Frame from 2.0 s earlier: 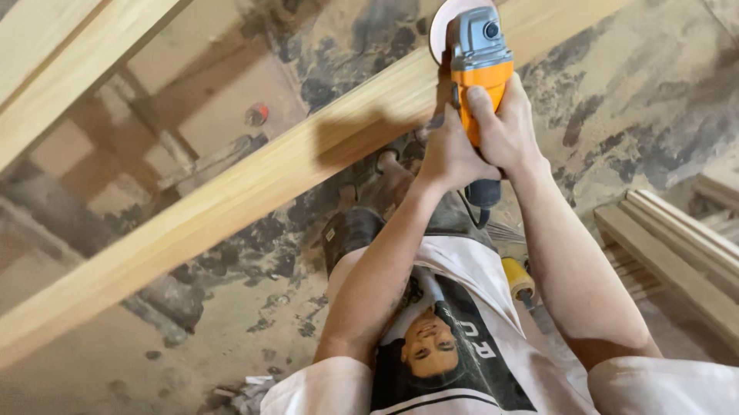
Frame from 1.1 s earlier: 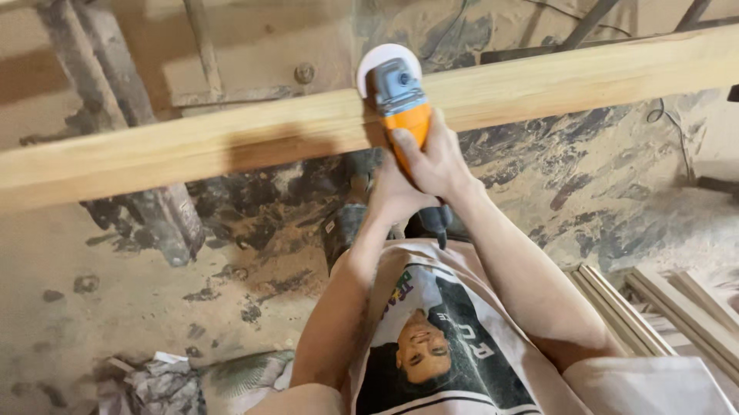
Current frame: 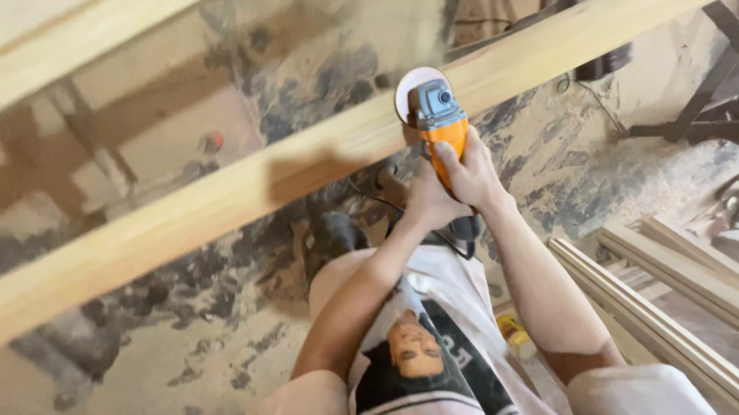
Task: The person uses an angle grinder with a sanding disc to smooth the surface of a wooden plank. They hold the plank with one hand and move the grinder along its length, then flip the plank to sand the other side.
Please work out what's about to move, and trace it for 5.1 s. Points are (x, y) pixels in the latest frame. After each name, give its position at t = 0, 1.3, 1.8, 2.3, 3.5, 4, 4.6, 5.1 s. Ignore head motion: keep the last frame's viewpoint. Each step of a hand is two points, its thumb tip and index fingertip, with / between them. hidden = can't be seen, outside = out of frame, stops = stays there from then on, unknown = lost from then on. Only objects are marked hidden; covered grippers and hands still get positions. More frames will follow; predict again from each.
orange and grey angle grinder: (445, 130) (371, 138) (456, 152) (574, 145) (291, 211) (283, 207) (506, 126) (555, 95)
left hand: (477, 200)/(442, 147) (408, 198)/(381, 158) (481, 204)/(462, 178) (583, 212)/(558, 159) (334, 236)/(298, 222) (343, 239)/(323, 212) (530, 199)/(510, 148) (555, 181)/(543, 118)
right hand: (439, 142)/(448, 122) (367, 155)/(386, 139) (454, 164)/(470, 155) (575, 151)/(579, 145) (283, 240)/(302, 211) (282, 235)/(310, 208) (502, 138)/(515, 133) (559, 96)/(560, 92)

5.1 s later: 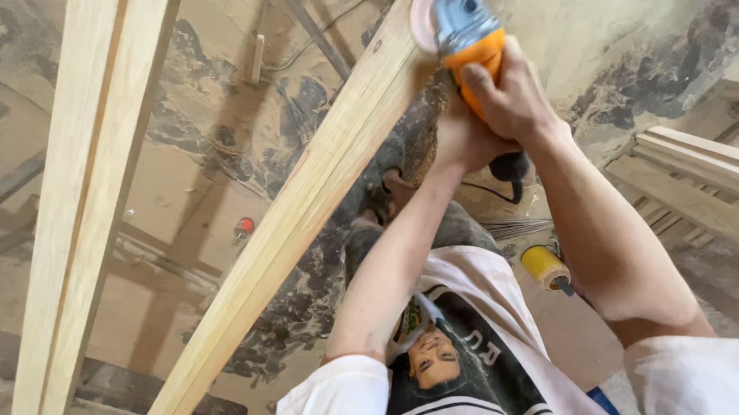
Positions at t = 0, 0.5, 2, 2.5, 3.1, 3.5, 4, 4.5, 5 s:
orange and grey angle grinder: (475, 52) (346, 183) (359, 177) (353, 149) (465, 45) outside (376, 80) (223, 206) (327, 70)
left hand: (532, 136)/(484, 72) (408, 226)/(386, 201) (413, 222)/(383, 184) (419, 197)/(393, 174) (534, 110)/(498, 69) (553, 36)/outside (442, 114)/(390, 87) (301, 201)/(272, 180) (402, 147)/(374, 101)
right hand: (468, 67)/(479, 45) (343, 203)/(371, 166) (352, 202)/(372, 174) (348, 179)/(373, 153) (467, 62)/(492, 40) outside (374, 100)/(387, 69) (228, 233)/(242, 189) (316, 99)/(340, 73)

